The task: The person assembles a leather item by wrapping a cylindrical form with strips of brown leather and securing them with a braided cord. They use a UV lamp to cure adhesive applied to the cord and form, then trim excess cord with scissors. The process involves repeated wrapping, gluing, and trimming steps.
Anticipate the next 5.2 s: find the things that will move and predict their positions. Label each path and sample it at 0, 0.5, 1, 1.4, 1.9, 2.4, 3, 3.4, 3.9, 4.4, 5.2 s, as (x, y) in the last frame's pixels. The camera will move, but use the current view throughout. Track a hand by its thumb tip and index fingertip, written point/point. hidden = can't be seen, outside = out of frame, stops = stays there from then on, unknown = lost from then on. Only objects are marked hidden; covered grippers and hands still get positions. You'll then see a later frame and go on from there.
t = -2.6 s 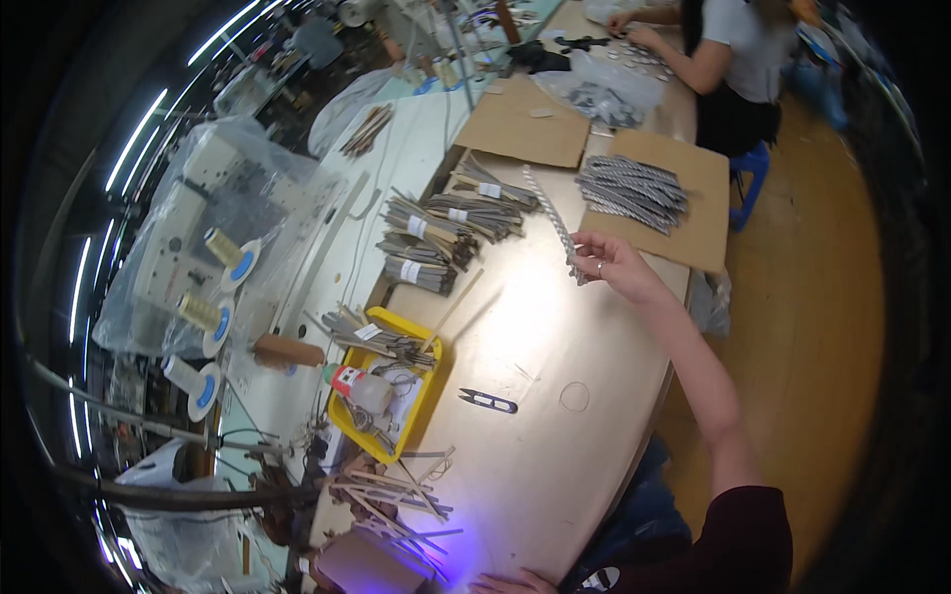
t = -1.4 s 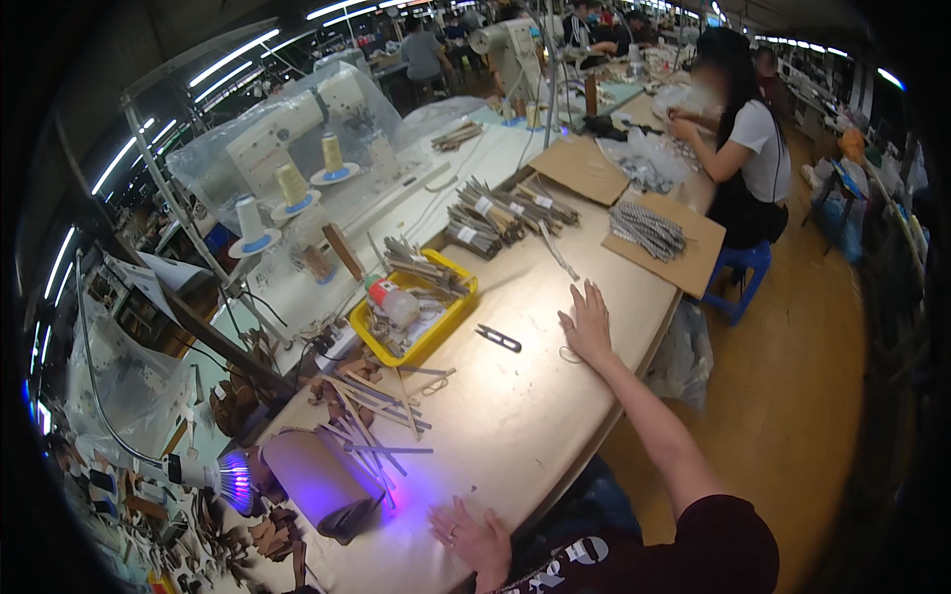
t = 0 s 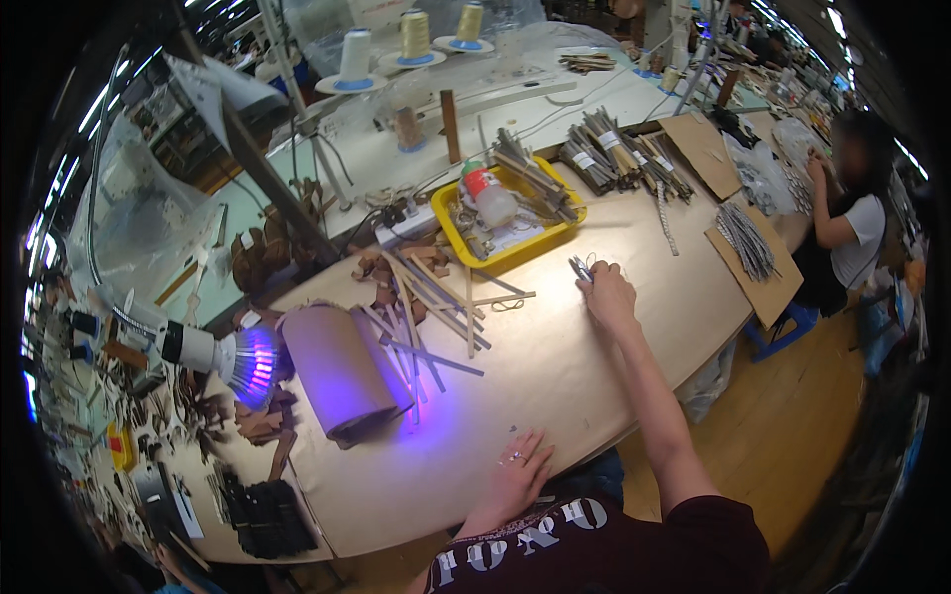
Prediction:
black thread snips: (582, 272) (547, 256) (509, 240) stops
loose tan and grey strips: (426, 315) (426, 315) (426, 315) (421, 314) (393, 359) (452, 360) (503, 380) (487, 348) (445, 372) (436, 368) (421, 360)
left hand: (549, 468)/(551, 448) (539, 469)/(543, 450) (448, 377)/(399, 353) (401, 343)/(373, 320) (408, 366)/(392, 346) (477, 372)/(468, 349) (519, 376)/(504, 351) (520, 362)/(492, 337) (496, 355)/(482, 340) (497, 359)/(484, 345) (412, 314)/(426, 312)
right hand: (586, 280)/(597, 276) (512, 229)/(514, 219) (488, 297)/(510, 287) (458, 321)/(467, 306) (506, 294)/(503, 291) (489, 381)/(475, 350) (488, 421)/(523, 303) (460, 356)/(504, 258) (438, 383)/(427, 297) (433, 394)/(418, 339) (457, 400)/(443, 313)

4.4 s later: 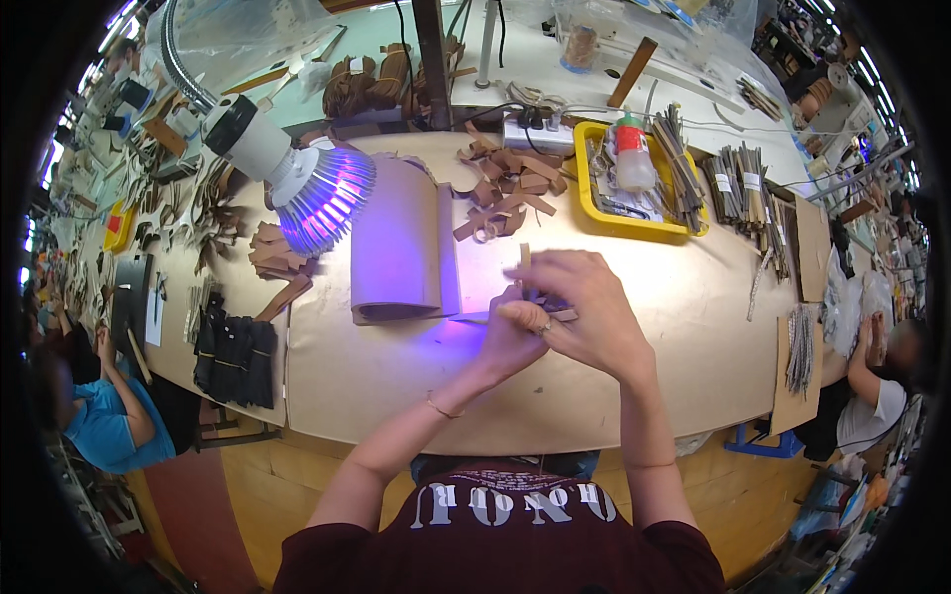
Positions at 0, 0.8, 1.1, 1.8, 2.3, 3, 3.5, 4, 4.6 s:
loose tan and grey strips: (532, 301) (522, 286) (495, 302) (516, 335) (534, 339) (513, 292) (553, 317) (549, 324) (598, 415)
twisted yellow rubber band: (609, 315) (609, 315) (609, 315) (609, 315) (609, 315) (602, 311) (591, 361) (617, 386) (683, 365)
left hand: (568, 317)/(563, 296) (528, 230)/(538, 234) (471, 215)/(493, 222) (485, 266)/(496, 296) (547, 302)/(548, 323) (538, 311)/(536, 312) (569, 357)/(558, 357) (556, 359)/(548, 358) (568, 422)/(563, 421)
right hand: (507, 325)/(520, 258) (525, 342)/(547, 244) (561, 362)/(550, 360) (557, 356)/(572, 319) (513, 394)/(513, 382) (597, 322)/(607, 323) (586, 349)/(581, 366) (643, 375)/(608, 368) (636, 416)/(685, 317)

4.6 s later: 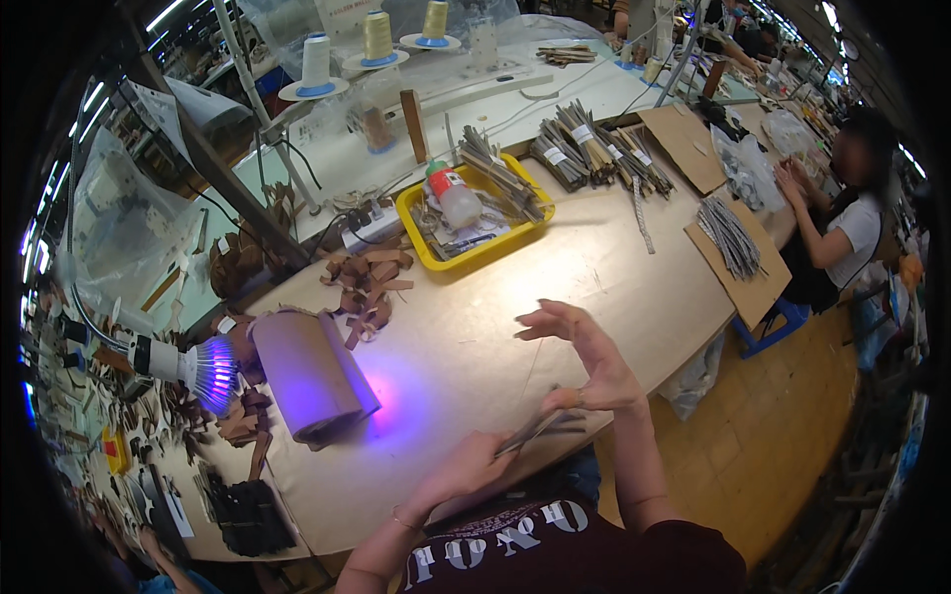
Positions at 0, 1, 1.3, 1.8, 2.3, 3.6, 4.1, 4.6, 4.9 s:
loose tan and grey strips: (532, 429) (524, 376) (421, 339) (408, 281) (429, 206) hidden hidden hidden hidden
banded bundle of tan and grey strips: (501, 175) (501, 175) (500, 176) (495, 171) (503, 169) (490, 387) (528, 426) (470, 348) (506, 330)
twisted yellow rubber band: (536, 356) (520, 321) hidden hidden hidden hidden hidden hidden hidden
left hand: (516, 447)/(516, 448) (501, 395)/(500, 386) (441, 350)/(464, 355) (428, 274)/(441, 274) (431, 187)/(459, 197) (500, 431)/(499, 400) (512, 446)/(505, 413) (487, 403)/(478, 353) (456, 392)/(480, 352)
right hand: (536, 418)/(531, 311) (534, 328)/(499, 291) (538, 177)/(520, 171) (509, 193)/(516, 158) (524, 180)/(518, 163) (540, 397)/(485, 277) (492, 263)/(502, 253) (476, 395)/(472, 343) (519, 349)/(499, 338)

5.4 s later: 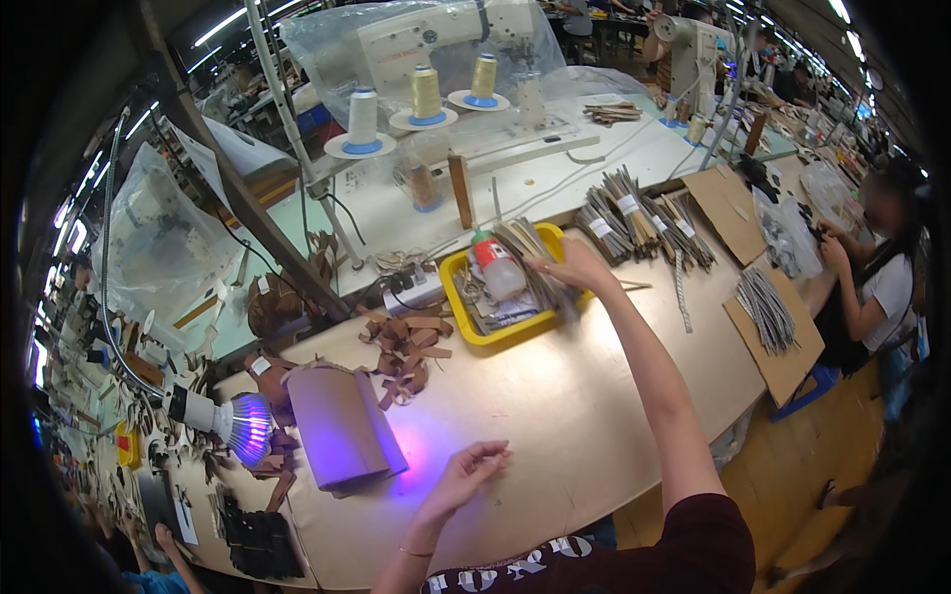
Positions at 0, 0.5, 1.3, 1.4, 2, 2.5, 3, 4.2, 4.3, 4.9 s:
single tan strip: (635, 287) (622, 287) (506, 129) hidden hidden hidden hidden hidden hidden hidden
cardboard sheet with braided strips: (773, 328) (773, 328) (773, 328) (773, 328) (773, 328) (773, 328) (758, 327) (623, 396) (625, 397) (591, 429)
brown half-cylinder form: (342, 426) (342, 426) (342, 426) (342, 426) (342, 426) (342, 426) (342, 426) (342, 426) (342, 426) (362, 433)
left hand: (496, 457)/(504, 443) (488, 454)/(492, 447) (489, 463)/(490, 452) (489, 463)/(490, 452) (483, 458)/(484, 447) (473, 474)/(477, 463) (537, 505)/(542, 493) (481, 539)/(463, 520) (468, 535)/(444, 516) (365, 484)/(331, 444)
right hand: (536, 259)/(561, 249) (632, 271)/(635, 272) (515, 146)/(525, 161) (516, 164)/(531, 179) (523, 253)/(524, 251) (716, 321)/(755, 275) (796, 347)/(798, 350) (671, 455)/(679, 441) (677, 457)/(688, 443) (376, 410)/(375, 377)

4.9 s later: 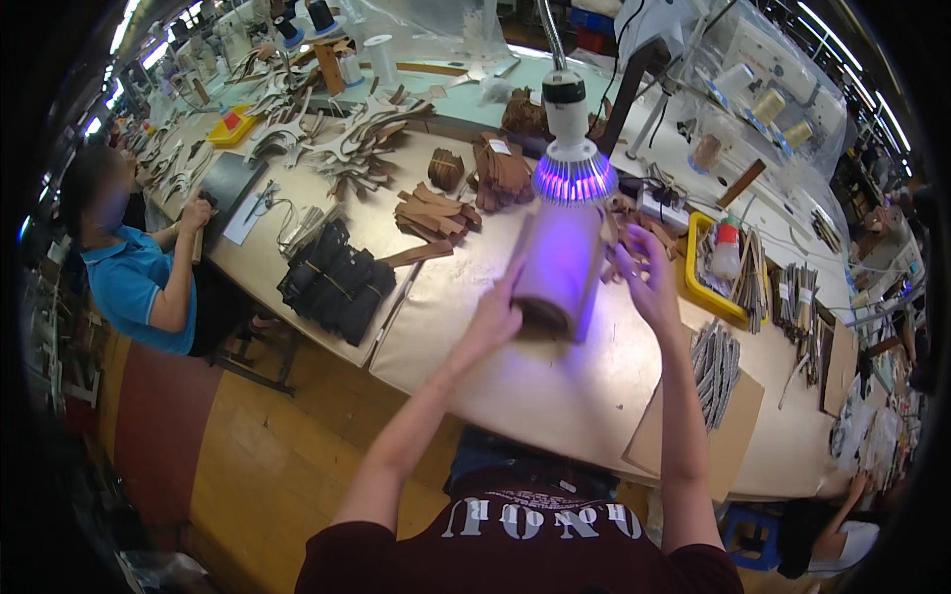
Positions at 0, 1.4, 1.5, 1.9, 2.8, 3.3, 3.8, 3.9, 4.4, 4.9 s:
brown half-cylinder form: (559, 267) (569, 286) (570, 283) (577, 258) stops
black smartphone: hidden hidden hidden (557, 338) (547, 310) (544, 327) stops
left hand: (512, 310)/(523, 254) (537, 366)/(519, 332) (541, 367)/(522, 332) (543, 347)/(543, 341) (535, 332)/(545, 321) (543, 381)/(537, 316) (530, 381)/(528, 319) (533, 380)/(531, 315) (533, 384)/(526, 314) (537, 381)/(520, 316)
right hand: (621, 259)/(634, 238) (551, 370)/(563, 350) (548, 366)/(566, 344) (565, 373)/(580, 344) (568, 348)/(596, 301) (574, 351)/(602, 305) stops

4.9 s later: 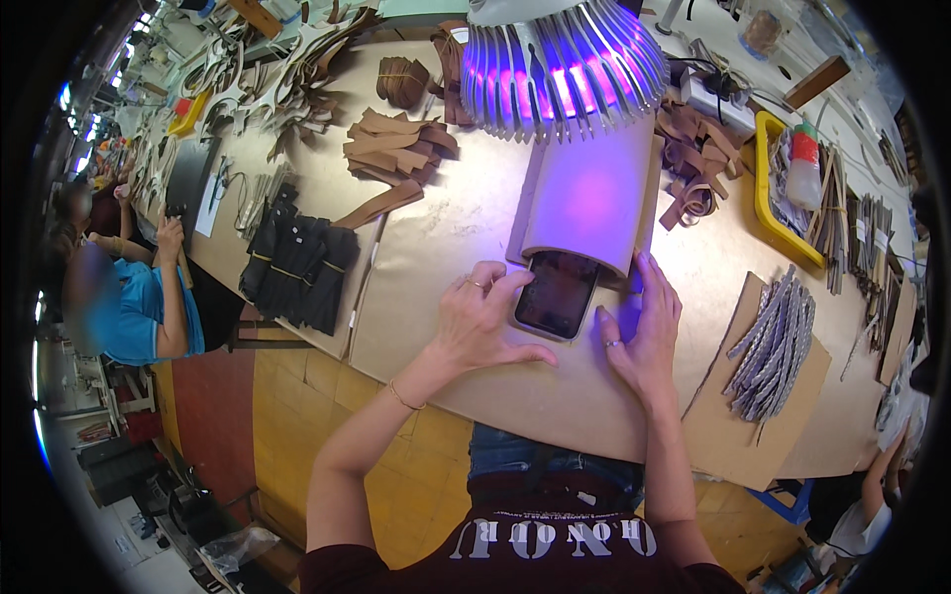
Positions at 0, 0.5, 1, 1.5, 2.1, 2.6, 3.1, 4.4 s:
brown half-cylinder form: (590, 198) (590, 198) (593, 198) (597, 196) (603, 287) (597, 284) (614, 285) (593, 284)
black smartphone: (556, 296) (556, 296) (569, 267) hidden hidden hidden hidden hidden
left hand: (555, 360)/(525, 274) (550, 346)/(510, 271) (564, 288)/(531, 184) (534, 254)/(531, 201) (533, 372)/(537, 317) (516, 397)/(494, 364) (468, 401)/(472, 406) (466, 347)/(464, 351)

